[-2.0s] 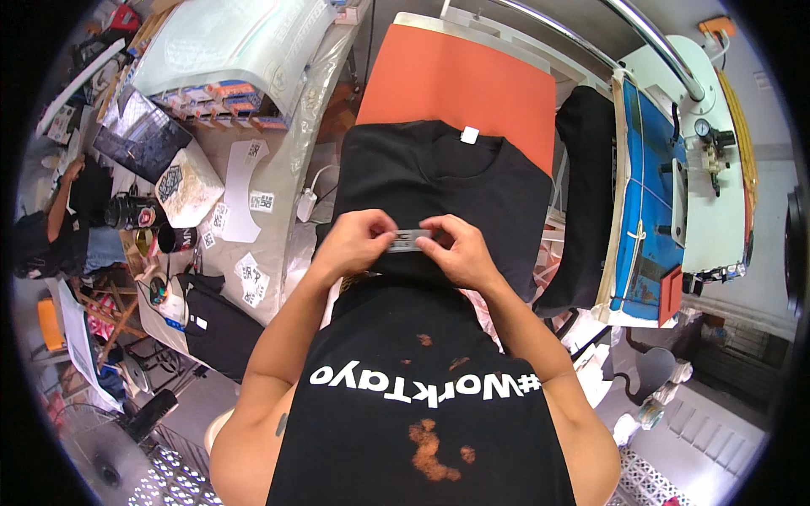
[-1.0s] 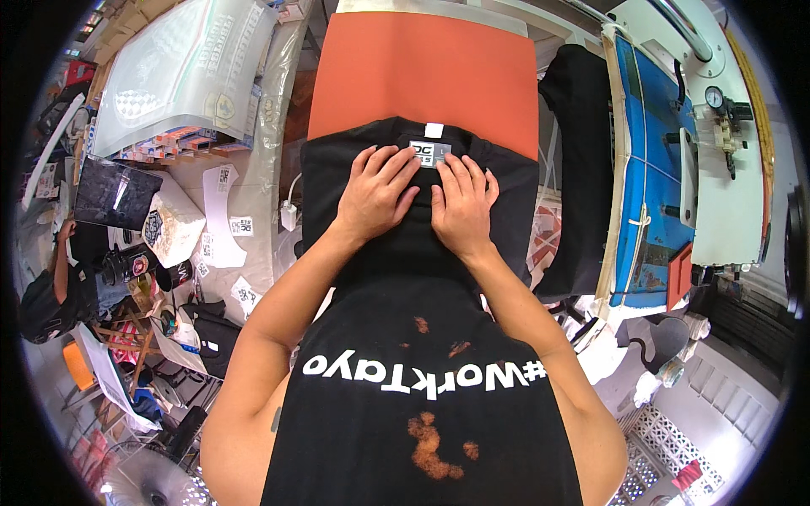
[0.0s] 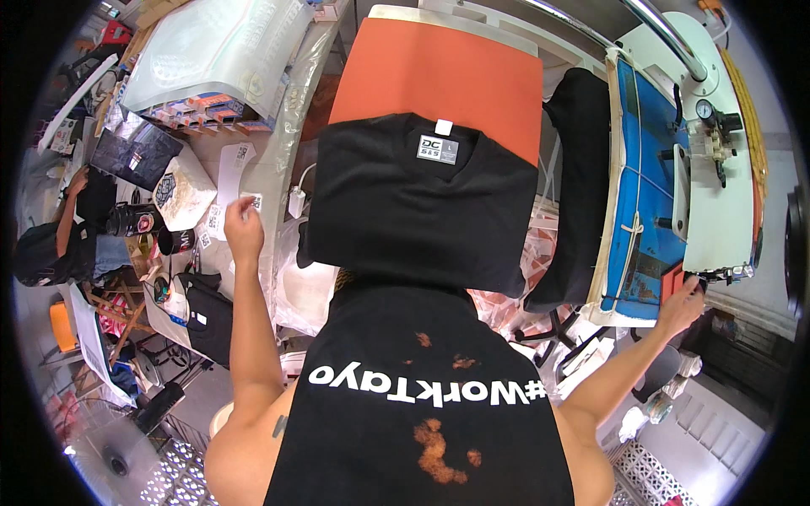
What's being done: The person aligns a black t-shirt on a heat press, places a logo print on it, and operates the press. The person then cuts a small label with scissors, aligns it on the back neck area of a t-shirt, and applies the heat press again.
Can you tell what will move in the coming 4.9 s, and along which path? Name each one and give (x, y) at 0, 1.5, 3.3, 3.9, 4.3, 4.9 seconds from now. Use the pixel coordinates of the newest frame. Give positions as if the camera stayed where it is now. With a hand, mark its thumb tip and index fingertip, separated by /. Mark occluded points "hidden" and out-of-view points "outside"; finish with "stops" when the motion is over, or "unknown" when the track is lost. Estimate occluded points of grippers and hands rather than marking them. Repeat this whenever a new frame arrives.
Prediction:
blue and white heat press head: (677, 196) (486, 197) hidden hidden hidden hidden
black t-shirt with shield print: (576, 190) (576, 190) outside outside stops
left hand: (250, 208)/(250, 199) (331, 306)/(330, 301) outside (564, 457)/(560, 456) (562, 457)/(559, 457) (556, 451)/(558, 448)
right hand: (692, 276)/(698, 285) (450, 207)/(558, 160) outside (449, 485)/(441, 484) (447, 488)/(438, 486) (491, 486)/(491, 486)

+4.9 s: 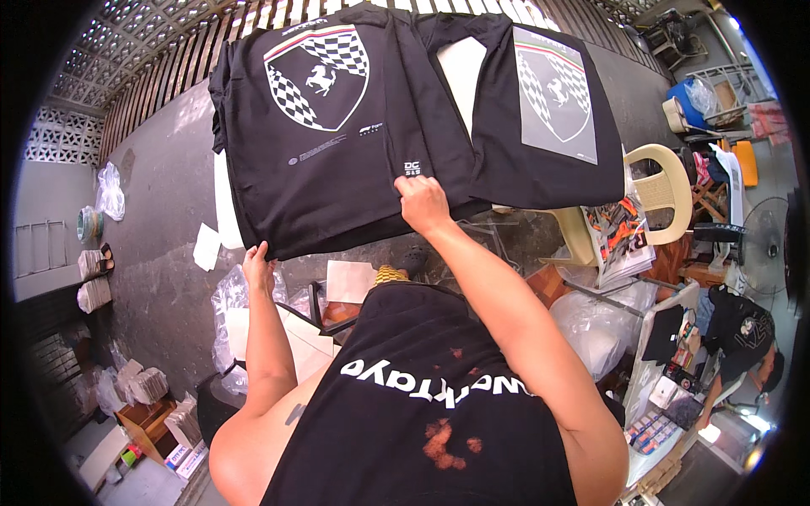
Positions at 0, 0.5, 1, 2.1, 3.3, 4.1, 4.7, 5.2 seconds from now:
blue and white heat press head: hidden hidden hidden (596, 491) (599, 494) (601, 496) (599, 497) outside
left hand: (262, 242)/(261, 245) (242, 268)/(246, 268) (442, 173)/(439, 140) (503, 269)/(498, 262) (566, 320)/(567, 316) (562, 333)/(561, 328) (555, 336)/(555, 333) (568, 339)/(565, 334)
right hand: (404, 192)/(403, 191) (472, 190)/(479, 185) (532, 281)/(536, 275) (611, 486)/(615, 497) (605, 488)/(607, 498) (607, 486)/(609, 497) (617, 487)/(606, 492) (601, 499)/(589, 505)

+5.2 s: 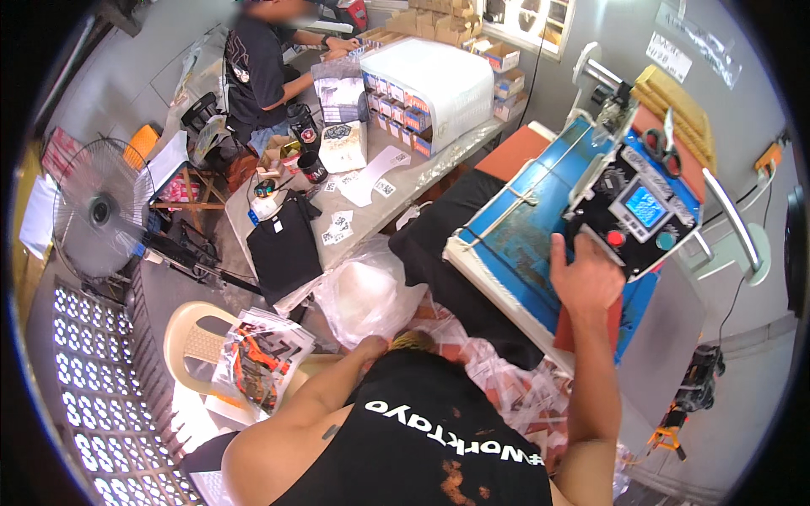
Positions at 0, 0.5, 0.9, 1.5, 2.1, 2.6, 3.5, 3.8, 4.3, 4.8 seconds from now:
small neck label transfer: hidden (538, 222) (538, 222) (538, 222) (538, 222) (538, 222) (538, 222) (538, 222) (536, 223) (605, 131)
plain black t-shirt: (449, 247) (449, 247) (449, 247) (449, 247) (449, 247) (449, 247) (449, 247) (449, 247) (516, 229) (559, 150)
blue and white heat press head: (589, 221) (658, 284) (676, 320) (659, 352) (677, 351) (700, 338) stops
left hand: (384, 344)/(382, 347) (450, 206)/(452, 204) (529, 200)/(533, 187) (597, 214)/(598, 212) (510, 180)/(511, 178) (500, 186)/(507, 174) (507, 240)/(516, 231) (504, 216)/(517, 203) (444, 158)/(447, 154) (510, 68)/(510, 67)
right hand: (557, 233)/(577, 244) (654, 339)/(662, 341) (671, 379)/(681, 378) (679, 383)/(687, 387) (681, 391)/(687, 392) (579, 255)/(595, 244) (525, 260)/(541, 246) (546, 258)/(562, 249) (610, 321)/(612, 315) (695, 215)/(696, 218)

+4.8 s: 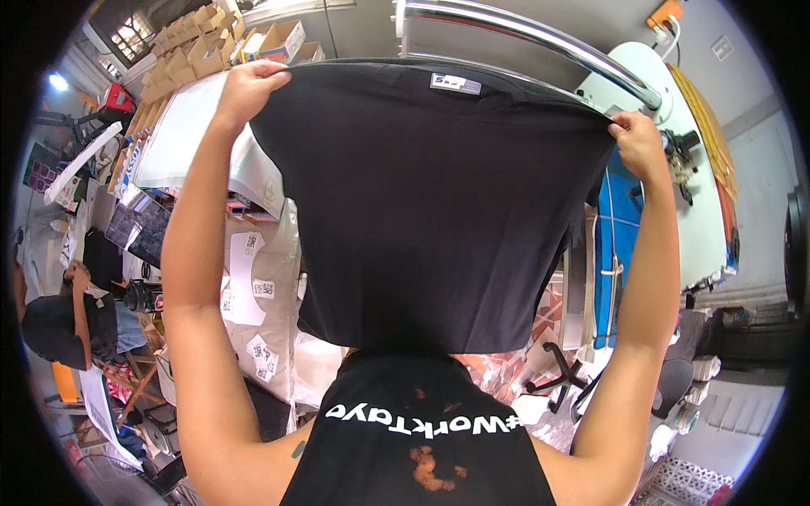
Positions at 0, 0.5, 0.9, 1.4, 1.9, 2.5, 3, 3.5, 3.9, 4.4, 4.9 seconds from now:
small neck label transfer: (456, 85) (432, 113) (432, 105) stops
plain black t-shirt: (424, 209) (422, 227) (423, 221) (424, 220) (428, 228) (414, 239) (420, 247) (427, 233) (426, 219) (416, 227) (422, 227)
left hand: (286, 79)/(286, 75) (330, 102)/(328, 103) (335, 96)/(332, 97) (413, 125)/(411, 114) (362, 304)/(354, 269) (295, 296)/(299, 296) (294, 296)/(303, 296) (324, 295)/(332, 296) (329, 172)/(356, 185) (312, 142)/(319, 143) (318, 141)/(326, 140)
right hand: (610, 125)/(611, 124) (534, 129)/(536, 129) (528, 120)/(532, 121) (444, 125)/(454, 117) (505, 304)/(518, 288) (542, 304)/(535, 302) (533, 309)/(527, 307) (518, 305)/(505, 308) (524, 190)/(500, 194) (535, 178)/(535, 177) (541, 174)/(530, 175)

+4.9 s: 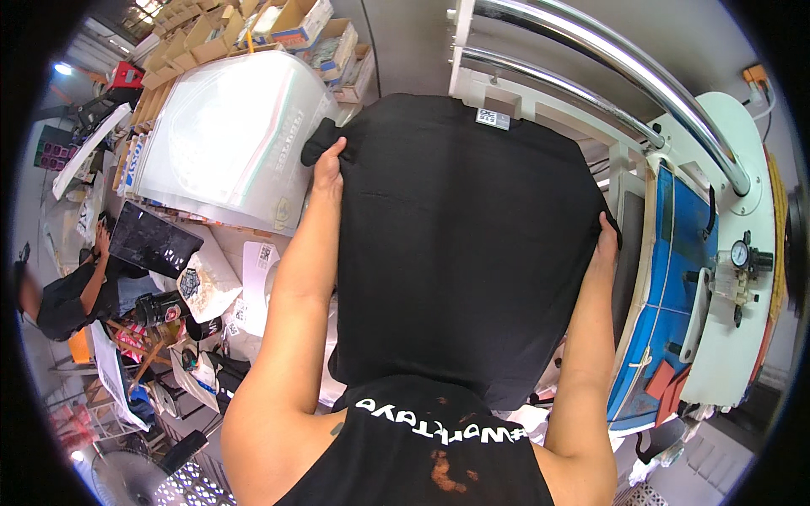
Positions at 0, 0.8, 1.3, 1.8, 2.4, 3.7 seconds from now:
plain black t-shirt: (456, 247) (457, 263) (454, 298) (447, 292) (412, 328) (412, 328)
left hand: (344, 138)/(354, 136) (351, 275)/(362, 274) (311, 320)/(320, 318) (325, 318)/(329, 319) (262, 206)/(271, 185) (275, 228)/(277, 224)
right hand: (595, 208)/(584, 205) (553, 306)/(538, 305) (550, 365)/(546, 356) (553, 357)/(550, 353) (558, 360)/(560, 358) (412, 337)/(416, 333)

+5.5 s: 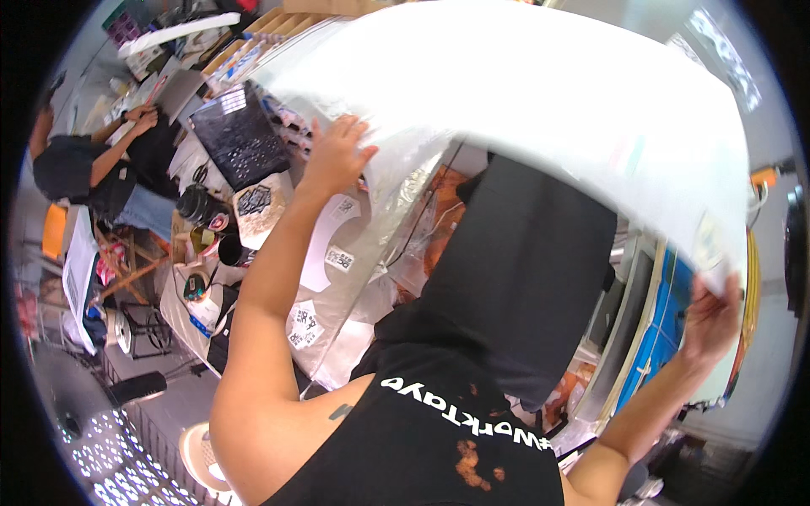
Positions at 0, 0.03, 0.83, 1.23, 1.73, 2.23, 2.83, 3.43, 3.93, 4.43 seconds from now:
large shield logo transfer sheet: (519, 101) (533, 115) (518, 266) (519, 252) (532, 274) (526, 280) (528, 283) (526, 283) (525, 295) (527, 310)
black-handled scissors: hidden hidden hidden (733, 356) (737, 379) (518, 385) (516, 382) (514, 384) (521, 378) (528, 369)
left hand: (363, 155)/(354, 134) (355, 159)/(347, 138) (494, 301)/(509, 277) (495, 286)/(511, 264) (513, 356)/(534, 347) (525, 345)/(535, 345) (524, 347)/(534, 347) (522, 348)/(533, 349) (520, 358)/(533, 359) (519, 373)/(532, 372)
right hand: (732, 274)/(725, 249) (713, 292)/(708, 269) (636, 353)/(634, 359) (742, 360)/(743, 357) (723, 392)/(734, 379) (511, 402)/(513, 387) (507, 396)/(517, 378) (507, 394)/(516, 376) (517, 386)/(523, 371) (530, 373)/(536, 356)

